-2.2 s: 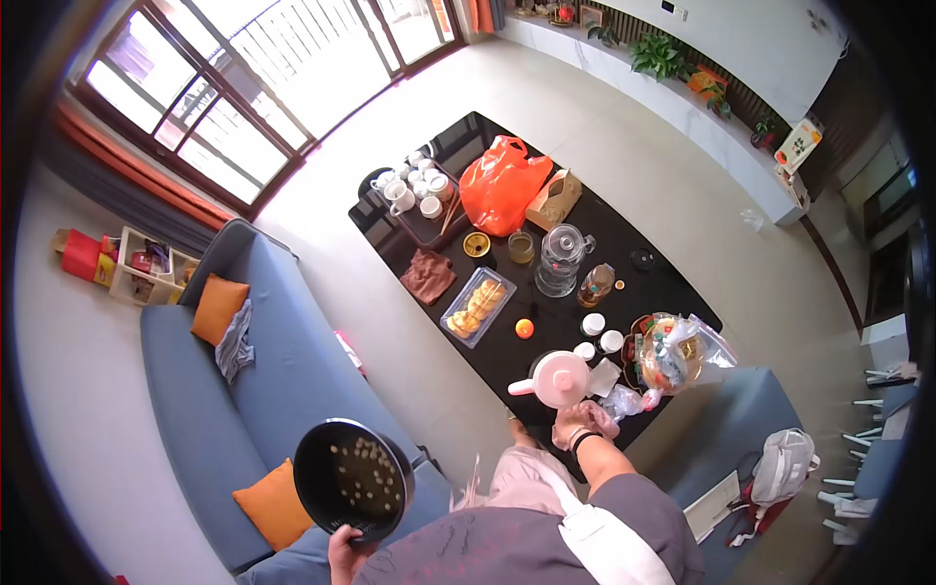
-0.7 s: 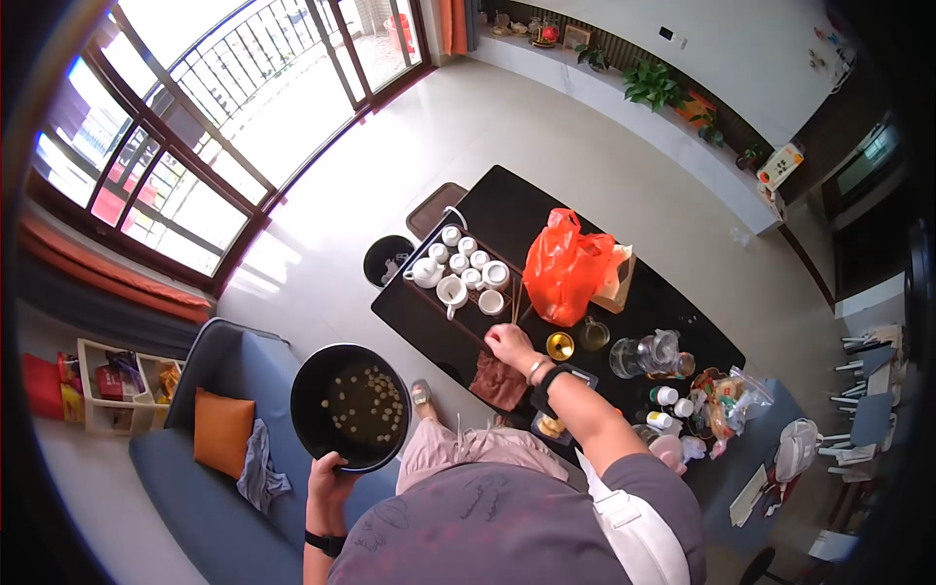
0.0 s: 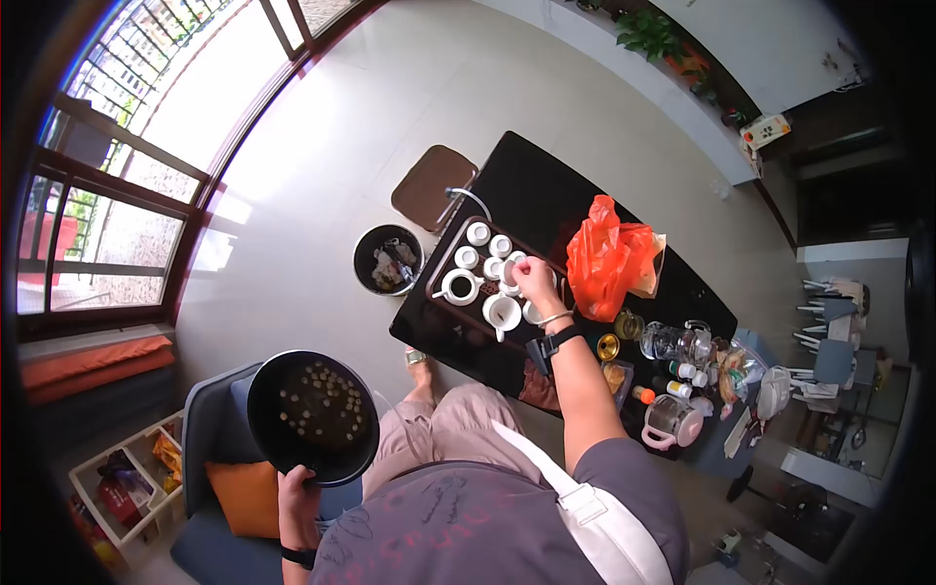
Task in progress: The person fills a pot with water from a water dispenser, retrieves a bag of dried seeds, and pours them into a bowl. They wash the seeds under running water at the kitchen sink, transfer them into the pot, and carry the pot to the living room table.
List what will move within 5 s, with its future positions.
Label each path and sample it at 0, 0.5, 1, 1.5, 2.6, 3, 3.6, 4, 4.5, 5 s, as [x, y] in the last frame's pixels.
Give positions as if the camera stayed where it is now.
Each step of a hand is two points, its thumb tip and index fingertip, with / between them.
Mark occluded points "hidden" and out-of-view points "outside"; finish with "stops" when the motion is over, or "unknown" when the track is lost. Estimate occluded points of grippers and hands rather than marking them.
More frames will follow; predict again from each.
black inner cooking pot: [313, 418] [377, 389] [500, 407] [567, 419] [331, 346] [292, 336] [290, 338] [297, 334] [306, 333] [314, 339]
glass kettle with pink lid and handle: [673, 421] [673, 421] [673, 421] [677, 428] [559, 383] [472, 344] [463, 337] stops
small white teapot lid: [516, 268] [537, 343] stops
left hand: [310, 473]/[302, 443] [359, 446]/[364, 414] [479, 462]/[481, 429] [550, 452]/[551, 429] [303, 395]/[306, 370] [269, 380]/[275, 357] [269, 379]/[272, 359] [275, 372]/[274, 353] [282, 370]/[281, 350] [288, 376]/[290, 356]
right hand: [513, 269]/[515, 272] [541, 342]/[542, 342] [662, 443]/[661, 453] [680, 441]/[660, 434] [601, 404]/[584, 430] [492, 354]/[490, 382] [476, 333]/[478, 358] [475, 332]/[476, 359] [476, 327]/[477, 354] [477, 324]/[479, 352]

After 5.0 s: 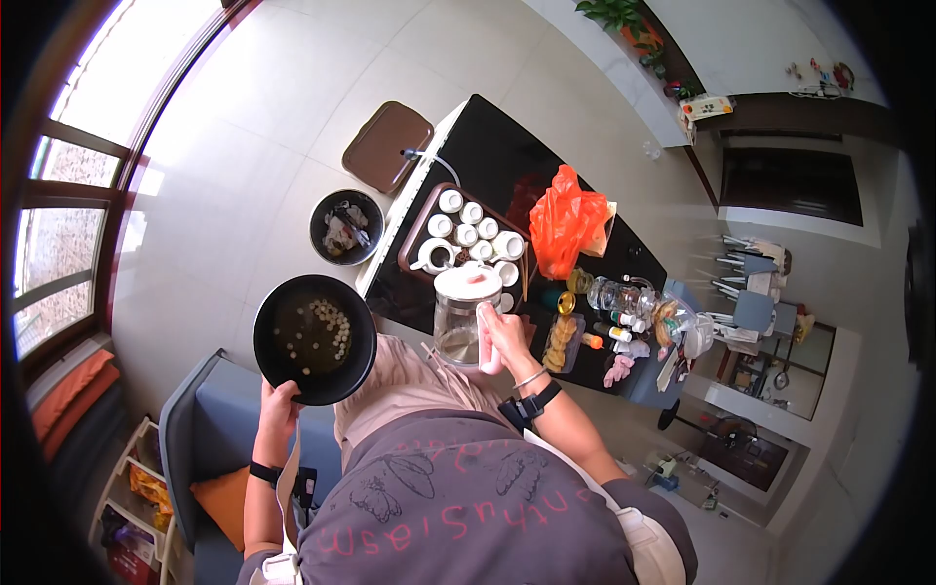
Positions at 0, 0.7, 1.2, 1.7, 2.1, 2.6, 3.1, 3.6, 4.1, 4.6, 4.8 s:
black inner cooking pot: [314, 341] [329, 336] [407, 328] [545, 364] [579, 393] [546, 405] [431, 422] [351, 436] [350, 428] [374, 402] [415, 373]
glass kettle with pink lid and handle: [467, 313] [482, 320] [597, 374] [627, 388] [619, 369] [608, 371] stops
small white teapot lid: [505, 303] [505, 303] [505, 303] [505, 303] [505, 303] [505, 303] [505, 303] [511, 302] [438, 255] stops
left hand: [296, 388]/[291, 365] [306, 384]/[301, 354] [376, 376]/[383, 354] [536, 413]/[530, 388] [580, 443]/[565, 416] [546, 458]/[535, 428] [441, 477]/[429, 450] [372, 492]/[357, 465] [367, 486]/[352, 456] [376, 461]/[361, 436] [402, 435]/[394, 408]
right hand: [484, 304]/[484, 329] [522, 330]/[506, 339] [624, 409]/[607, 422] [637, 405]/[626, 405] [630, 386]/[622, 383] [617, 387]/[614, 383] [536, 317]/[534, 321] [515, 300]/[519, 299] [449, 257]/[448, 255] [488, 290]/[487, 293] [594, 320]/[592, 321]

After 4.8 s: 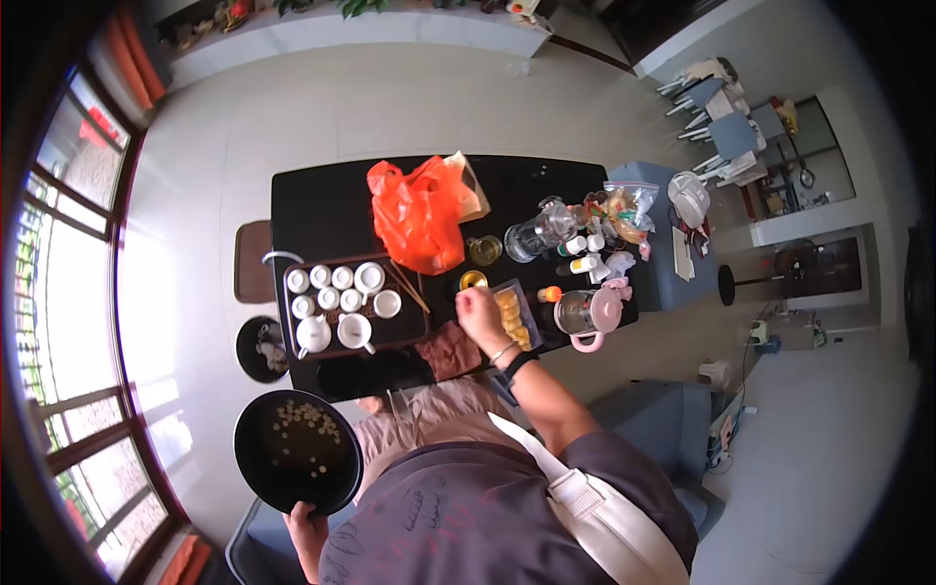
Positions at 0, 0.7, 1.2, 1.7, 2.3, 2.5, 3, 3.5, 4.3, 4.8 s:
black inner cooking pot: [298, 453] [479, 375] [533, 341] [562, 328] [649, 284] [642, 294] [583, 342] [539, 376] [507, 411] [506, 415]
glass kettle with pink lid and handle: [588, 313] [588, 313] [588, 313] [588, 313] [588, 313] [588, 313] [588, 305] [613, 261] [607, 233] [609, 227]
clear glass pitcher lid: [556, 222] [585, 239] [557, 354] [578, 333] [597, 311] stops
left hand: [309, 509]/[297, 489] [493, 435]/[477, 414] [537, 389]/[526, 368] [562, 348]/[551, 334] [654, 288]/[645, 281] [646, 304]/[639, 299] [591, 389]/[585, 381] [555, 422]/[539, 403] [530, 448]/[511, 438] [532, 451]/[510, 440]
right hand: [464, 297]/[463, 299] [606, 239]/[611, 235] [573, 347]/[576, 344] [604, 350]/[600, 347] [618, 308]/[615, 308] [608, 327]/[608, 327] [607, 326]/[609, 330] [642, 277]/[642, 277] [624, 231]/[627, 224] [622, 225]/[623, 213]

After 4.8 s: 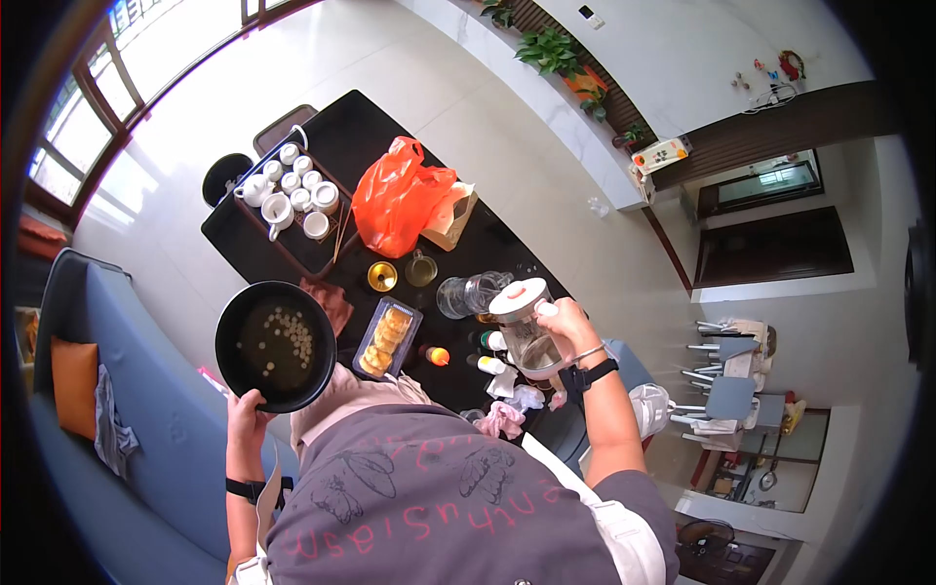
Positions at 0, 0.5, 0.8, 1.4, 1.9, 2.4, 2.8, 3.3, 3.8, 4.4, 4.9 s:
black inner cooking pot: [276, 347] [287, 346] [287, 346] [280, 354] [278, 358] [279, 357] [283, 351] [289, 342] [290, 341] [322, 330] [394, 355]
glass kettle with pink lid and handle: [531, 328] [529, 327] [531, 324] [530, 311] [532, 307] [528, 304] [522, 302] [518, 303] [516, 301] [529, 357] [464, 396]
left hand: [261, 397]/[259, 370] [267, 393]/[264, 365] [269, 391]/[262, 362] [265, 400]/[256, 369] [264, 403]/[254, 374] [263, 403]/[257, 373] [266, 395]/[259, 362] [268, 383]/[270, 359] [270, 381]/[278, 360] [291, 370]/[304, 353] [352, 381]/[363, 367]
right hand: [539, 322]/[550, 316] [537, 319]/[546, 312] [537, 313]/[547, 305] [528, 302]/[540, 290] [525, 299]/[534, 285] [520, 295]/[528, 280] [521, 290]/[520, 279] [516, 293]/[516, 280] [516, 292]/[522, 283] [539, 389]/[541, 382] [463, 426]/[463, 421]

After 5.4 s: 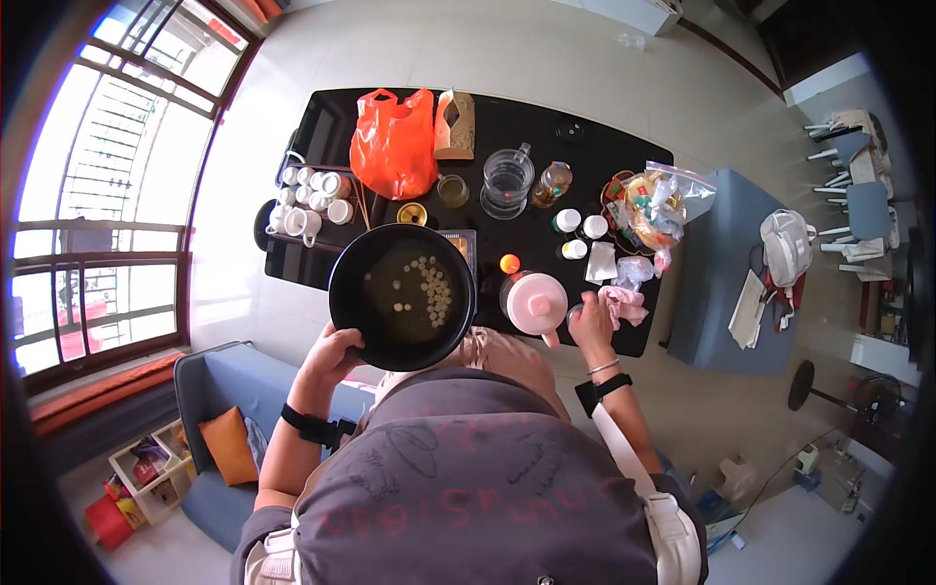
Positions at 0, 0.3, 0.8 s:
left hand: [361, 340]/[372, 318] [364, 340]/[372, 315] [379, 347]/[382, 319]
right hand: [569, 316]/[580, 302] [536, 316]/[542, 288] [535, 311]/[534, 289]

